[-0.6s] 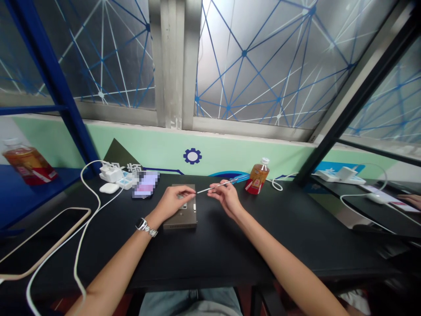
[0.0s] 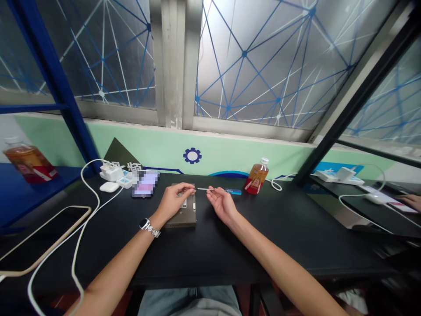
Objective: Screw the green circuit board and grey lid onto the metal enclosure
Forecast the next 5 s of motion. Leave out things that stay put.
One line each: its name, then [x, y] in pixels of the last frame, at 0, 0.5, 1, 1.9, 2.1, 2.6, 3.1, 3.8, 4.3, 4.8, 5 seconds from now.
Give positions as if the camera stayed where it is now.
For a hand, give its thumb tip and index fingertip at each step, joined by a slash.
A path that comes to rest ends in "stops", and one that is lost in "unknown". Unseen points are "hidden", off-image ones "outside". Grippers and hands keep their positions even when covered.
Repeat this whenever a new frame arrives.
blue-handled screwdriver: [220, 190] [223, 190] [227, 190] [228, 194] [229, 195] [226, 197] [225, 190] stops
metal enclosure with green circuit board: [182, 208] [182, 208] [182, 208] [192, 206] [193, 206] [192, 205] [194, 206] [205, 209] [195, 208] [192, 204] [192, 204]
left hand: [193, 190]/[195, 189] [191, 188]/[193, 189] [157, 191]/[158, 192] [184, 196]/[182, 191] [183, 197]/[181, 191] [184, 197]/[182, 201] [187, 192]/[181, 203] [195, 199]/[192, 207] [189, 196]/[185, 203] [186, 193]/[181, 199] [187, 193]/[180, 200]
right hand: [214, 191]/[219, 189] [215, 190]/[218, 189] [214, 191]/[216, 189] [220, 200]/[225, 198] [220, 203]/[226, 199] [221, 197]/[228, 195] [199, 202]/[200, 200] [203, 201]/[213, 192] [199, 205]/[206, 197] [195, 208]/[204, 198] [195, 209]/[200, 199]

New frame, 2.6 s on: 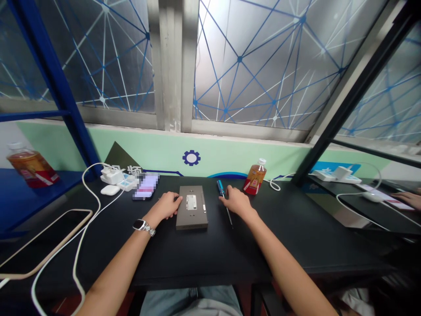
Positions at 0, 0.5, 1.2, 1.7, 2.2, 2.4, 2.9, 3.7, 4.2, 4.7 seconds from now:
metal enclosure with green circuit board: [191, 206] [192, 206] [204, 209] [194, 209] [192, 205] [191, 205] [197, 189] [189, 198] [184, 203] [191, 207]
grey metal lid: hidden hidden hidden hidden hidden hidden hidden [193, 205] [202, 199] [201, 172]
left hand: [184, 198]/[182, 203] [186, 193]/[181, 205] [195, 200]/[192, 209] [188, 197]/[185, 204] [185, 195]/[181, 201] [186, 195]/[180, 202] [178, 181]/[183, 186] [185, 185]/[192, 191] [180, 183]/[184, 188] [187, 189]/[185, 192]
right hand: [220, 198]/[226, 196] [199, 203]/[199, 201] [203, 202]/[212, 193] [199, 206]/[205, 199] [194, 210]/[203, 199] [194, 210]/[200, 201] [205, 196]/[207, 186] [212, 192]/[210, 183] [209, 189]/[213, 201] [203, 182]/[205, 179]

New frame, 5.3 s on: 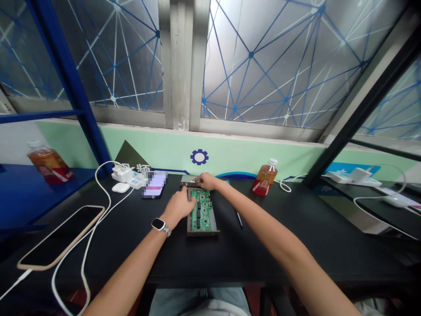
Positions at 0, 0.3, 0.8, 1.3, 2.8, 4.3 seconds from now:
blue-handled screwdriver: [237, 213] [237, 213] [234, 194] [226, 173] [215, 164] [211, 162]
left hand: [192, 197]/[189, 193] [192, 198]/[189, 194] [204, 187]/[201, 187] [200, 188]/[199, 192] [206, 188]/[207, 190] [207, 183]/[210, 183]
right hand: [199, 185]/[193, 182] [210, 180]/[209, 176] [222, 194]/[234, 198] [215, 170]/[220, 172] [206, 165]/[210, 168] [205, 165]/[206, 167]

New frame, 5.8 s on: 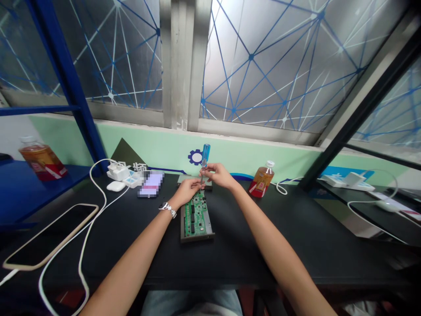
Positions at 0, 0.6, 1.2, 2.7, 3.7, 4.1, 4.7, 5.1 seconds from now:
blue-handled screwdriver: [205, 161] [206, 162] [207, 161] [209, 162] [205, 161] [207, 161] [217, 158] [230, 182]
left hand: [204, 186]/[207, 184] [205, 186]/[203, 186] [207, 185]/[210, 180] [208, 184]/[210, 182] [207, 186]/[208, 184] [206, 185]/[205, 187] [202, 187]/[203, 185] [198, 198]/[198, 194]
right hand: [201, 173]/[201, 174] [199, 175]/[202, 174] [201, 174]/[201, 172] [205, 175]/[204, 174] [203, 178]/[203, 179] [202, 178]/[202, 175] [209, 169]/[210, 172] [222, 181]/[224, 184]

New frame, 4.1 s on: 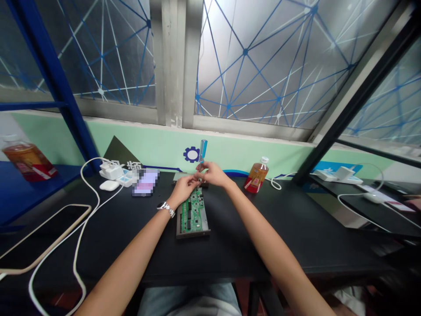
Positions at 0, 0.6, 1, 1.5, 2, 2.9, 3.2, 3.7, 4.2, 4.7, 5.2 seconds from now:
blue-handled screwdriver: [201, 158] [211, 155] [224, 178] [222, 181] [225, 182] [222, 184] [222, 184] [221, 184] [222, 183] [221, 182] [205, 158]
left hand: [201, 182]/[201, 184] [197, 184]/[198, 182] [193, 195]/[193, 191] [191, 192]/[190, 193] [192, 188]/[191, 188] [193, 188]/[195, 186] [193, 189]/[193, 189] [184, 183]/[187, 184] [162, 193]/[163, 194] [183, 194]/[182, 187] [188, 199]/[189, 191]
right hand: [197, 175]/[197, 172] [204, 166]/[204, 169] [217, 177]/[218, 180] [215, 180]/[217, 181] [219, 181]/[220, 180] [217, 184]/[217, 183] [217, 184]/[217, 183] [217, 181]/[216, 183] [216, 181]/[215, 185] [213, 180]/[214, 185] [194, 171]/[196, 168]

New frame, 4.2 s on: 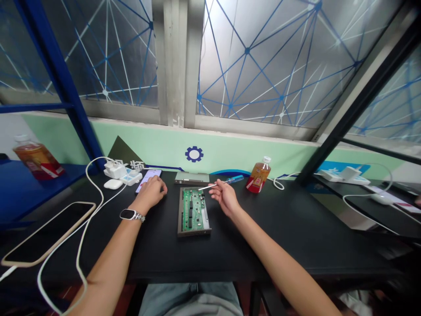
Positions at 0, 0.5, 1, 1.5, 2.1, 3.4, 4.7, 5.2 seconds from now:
blue-handled screwdriver: [224, 183] [222, 181] [207, 157] [194, 153] [192, 158] [193, 159] hidden [192, 159]
left hand: [164, 192]/[165, 193] [185, 193]/[183, 186] [190, 198]/[191, 190] [190, 183]/[195, 182] [190, 186]/[193, 185] [192, 185]/[194, 184] [193, 196]/[192, 188] [192, 183]/[196, 181]
right hand: [217, 180]/[217, 184] [214, 180]/[216, 185] [196, 170]/[198, 167] [188, 168]/[188, 167] [188, 173]/[186, 171] [188, 162]/[197, 168] unknown

